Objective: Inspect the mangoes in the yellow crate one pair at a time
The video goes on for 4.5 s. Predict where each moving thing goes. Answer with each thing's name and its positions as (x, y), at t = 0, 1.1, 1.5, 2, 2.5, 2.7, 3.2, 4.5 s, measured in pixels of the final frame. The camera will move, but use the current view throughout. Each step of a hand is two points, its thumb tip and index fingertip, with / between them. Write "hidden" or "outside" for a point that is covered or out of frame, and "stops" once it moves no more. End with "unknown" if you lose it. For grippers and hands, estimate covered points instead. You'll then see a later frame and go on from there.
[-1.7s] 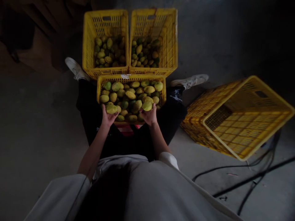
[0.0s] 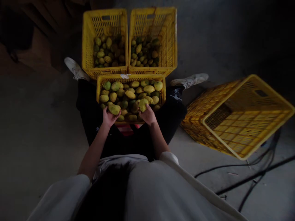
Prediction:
yellow-green mango: hidden (148, 106) (145, 105) (145, 104) (146, 108) (145, 108) (142, 105) (138, 109)

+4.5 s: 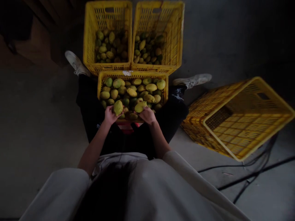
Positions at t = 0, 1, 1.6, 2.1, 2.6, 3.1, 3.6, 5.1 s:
yellow-green mango: (118, 107) (116, 107) (114, 104) (113, 104) (112, 108) (111, 106) (111, 102) (115, 105)
yellow-green mango: (140, 107) (147, 105) (146, 101) (146, 103) (148, 105) (149, 103) (151, 103) (152, 107)
left hand: (113, 105)/(119, 102) (111, 101)/(116, 101) (109, 102)/(114, 100) (107, 102)/(113, 100) (108, 103)/(111, 101) (106, 103)/(109, 99) (104, 102)/(109, 96) (110, 101)/(114, 100)
right hand: (142, 106)/(141, 101) (153, 99)/(147, 101) (150, 101)/(146, 99) (150, 103)/(148, 99) (152, 103)/(149, 98) (153, 101)/(149, 100) (156, 101)/(152, 100) (157, 102)/(154, 98)

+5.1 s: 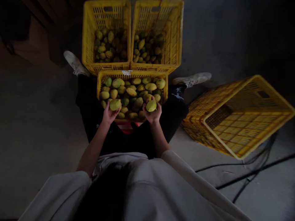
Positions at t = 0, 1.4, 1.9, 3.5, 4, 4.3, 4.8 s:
yellow-green mango: (115, 104) (108, 44) stops
yellow-green mango: (151, 106) hidden hidden hidden hidden hidden (147, 52)
oval yellow mango: (136, 81) (136, 81) (136, 81) (115, 107) (109, 106) (113, 107) (114, 110)
large yellow mango: (131, 92) (131, 92) hidden (143, 105) (145, 111) (142, 107) (145, 106)
left hand: (109, 101)/(114, 100) (114, 84)/(115, 87) (135, 81)/(135, 77) (109, 104)/(114, 102) (105, 105)/(109, 104) (107, 104)/(110, 104) (109, 105)/(111, 104)
right hand: (156, 101)/(153, 98) (136, 90)/(134, 94) (129, 96)/(130, 89) (150, 102)/(142, 100) (148, 104)/(142, 105) (145, 103)/(140, 103) (150, 101)/(145, 102)

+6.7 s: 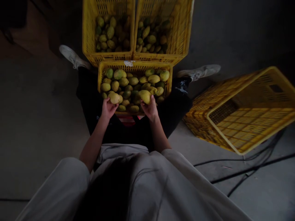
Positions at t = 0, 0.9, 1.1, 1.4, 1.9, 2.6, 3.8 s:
right hand: (150, 93)/(147, 94) (151, 94)/(147, 91) (153, 93)/(148, 92) (157, 93)/(151, 92) (148, 94)/(145, 94) (154, 93)/(149, 95) (149, 94)/(149, 93)

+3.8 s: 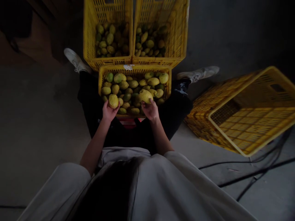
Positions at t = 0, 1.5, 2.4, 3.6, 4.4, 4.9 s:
large yellow mango: (146, 96) (148, 103) (149, 103) (149, 102) (149, 96) (148, 102)
right hand: (149, 97)/(149, 96) (155, 95)/(148, 96) (157, 95)/(149, 96) (156, 95)/(148, 96) (151, 95)/(149, 95) (154, 98)/(153, 97)

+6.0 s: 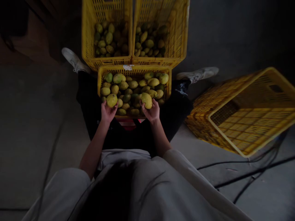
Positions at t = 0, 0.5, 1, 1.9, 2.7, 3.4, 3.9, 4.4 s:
oval yellow mango: (112, 101) (110, 104) (115, 102) (117, 104) (113, 101) (114, 104) (115, 103) (112, 103)
left hand: (106, 99)/(110, 98) (105, 100)/(112, 97) (110, 99)/(114, 97) (112, 102)/(116, 100) (106, 99)/(112, 99) (109, 101)/(113, 99) (111, 100)/(112, 98) (107, 99)/(112, 99)

